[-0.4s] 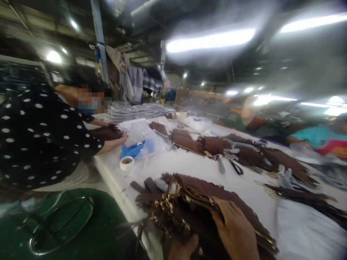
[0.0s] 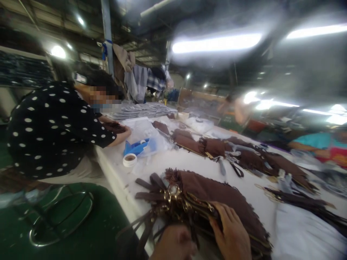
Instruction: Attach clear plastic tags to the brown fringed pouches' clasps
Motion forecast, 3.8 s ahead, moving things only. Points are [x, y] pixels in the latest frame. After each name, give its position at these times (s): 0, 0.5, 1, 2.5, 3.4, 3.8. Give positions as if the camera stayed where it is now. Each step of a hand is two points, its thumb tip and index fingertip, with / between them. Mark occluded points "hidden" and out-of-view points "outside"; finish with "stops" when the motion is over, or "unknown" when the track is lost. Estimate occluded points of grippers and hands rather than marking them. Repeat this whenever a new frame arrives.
clear plastic sleeve on a tassel: hidden hidden [162, 223] outside outside outside
left hand: [196, 235]/[196, 236] [172, 202]/[181, 188] [158, 227]/[156, 211] [163, 225]/[167, 236] [171, 232]/[172, 237] [172, 227]/[172, 236]
right hand: [212, 216]/[212, 205] [217, 224]/[215, 209] [211, 239]/[213, 215] [203, 231]/[198, 218] [179, 257]/[176, 244] outside/[169, 244]

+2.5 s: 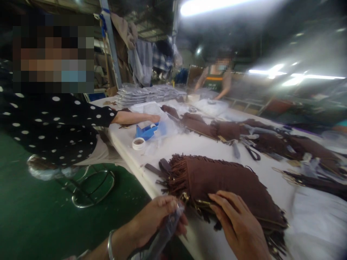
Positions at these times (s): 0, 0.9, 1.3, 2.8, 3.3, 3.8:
clear plastic sleeve on a tassel: [167, 230] [174, 233] [177, 237] [178, 228] [181, 220] [183, 223]
left hand: [177, 200]/[182, 210] [185, 207]/[186, 211] [186, 203]/[186, 210] [183, 199]/[186, 217] [187, 196]/[186, 209] [187, 204]/[182, 214]
right hand: [217, 208]/[211, 196] [193, 227]/[190, 217] [181, 231]/[182, 216] [208, 221]/[203, 202] [196, 209]/[190, 191] [193, 222]/[187, 218]

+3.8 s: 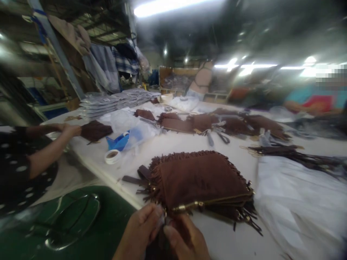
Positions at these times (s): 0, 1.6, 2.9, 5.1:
left hand: [163, 208]/[162, 219] [163, 216]/[160, 224] [162, 219]/[162, 225] unknown

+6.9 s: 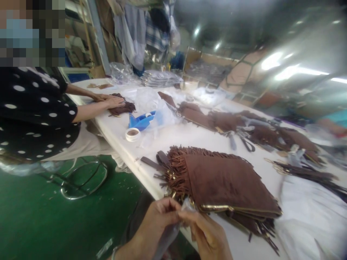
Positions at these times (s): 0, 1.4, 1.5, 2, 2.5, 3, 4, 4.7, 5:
clear plastic sleeve on a tassel: [176, 225] [178, 223] [178, 225] [175, 230] [177, 230] [173, 232] [177, 231] stops
left hand: [186, 216]/[182, 216] [179, 212]/[180, 223] [179, 212]/[179, 223] [180, 210]/[177, 216] [183, 212]/[180, 221] [181, 214]/[178, 219] [179, 212]/[178, 219] [183, 215]/[180, 220] [179, 211]/[180, 213]
right hand: [192, 223]/[181, 216] [190, 221]/[182, 214] [191, 222]/[183, 214] [187, 223]/[195, 233] [185, 216]/[185, 218] [187, 217]/[184, 225] [189, 209]/[185, 216] [189, 210]/[184, 203] [189, 211]/[184, 204]

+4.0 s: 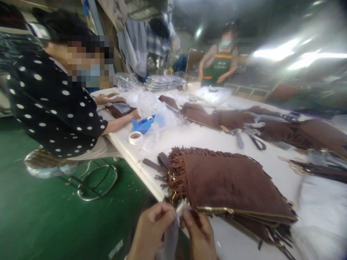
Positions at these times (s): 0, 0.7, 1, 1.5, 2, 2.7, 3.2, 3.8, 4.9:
clear plastic sleeve on a tassel: [173, 231] [174, 236] [175, 233] [180, 223] [181, 222] [171, 243] [171, 237] [175, 230] hidden
left hand: [176, 212]/[176, 219] [180, 215]/[178, 220] [176, 211]/[179, 213] [178, 220]/[181, 221] [183, 215]/[182, 219] [183, 235]/[181, 238] [180, 237]/[178, 238] [182, 238]/[180, 233] [194, 195]/[212, 189]
right hand: [186, 209]/[183, 217] [186, 211]/[184, 204] [186, 211]/[183, 205] [183, 211]/[182, 206] [188, 216]/[185, 220] [192, 215]/[189, 220] [193, 209]/[191, 220] [196, 217]/[191, 220] [225, 215]/[209, 212]

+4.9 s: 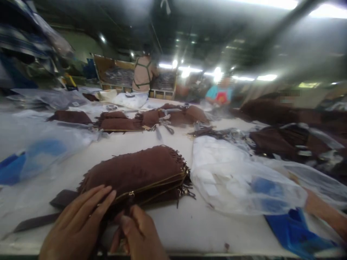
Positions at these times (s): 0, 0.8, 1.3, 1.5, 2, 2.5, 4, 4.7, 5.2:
large plastic bag of small clear sleeves: [241, 177] [241, 177] [241, 172] [240, 166] [227, 158] [227, 157] [209, 180] stops
small clear plastic piece: hidden hidden hidden hidden hidden [244, 193] [165, 232] [152, 228] [141, 249]
right hand: [119, 216]/[112, 224] [228, 216]/[225, 225] [249, 189]/[246, 196] [260, 180]/[253, 180] [236, 205]/[232, 194] [239, 203]/[243, 199] [171, 216]/[172, 224] [152, 228]/[156, 216] [148, 235]/[148, 242]

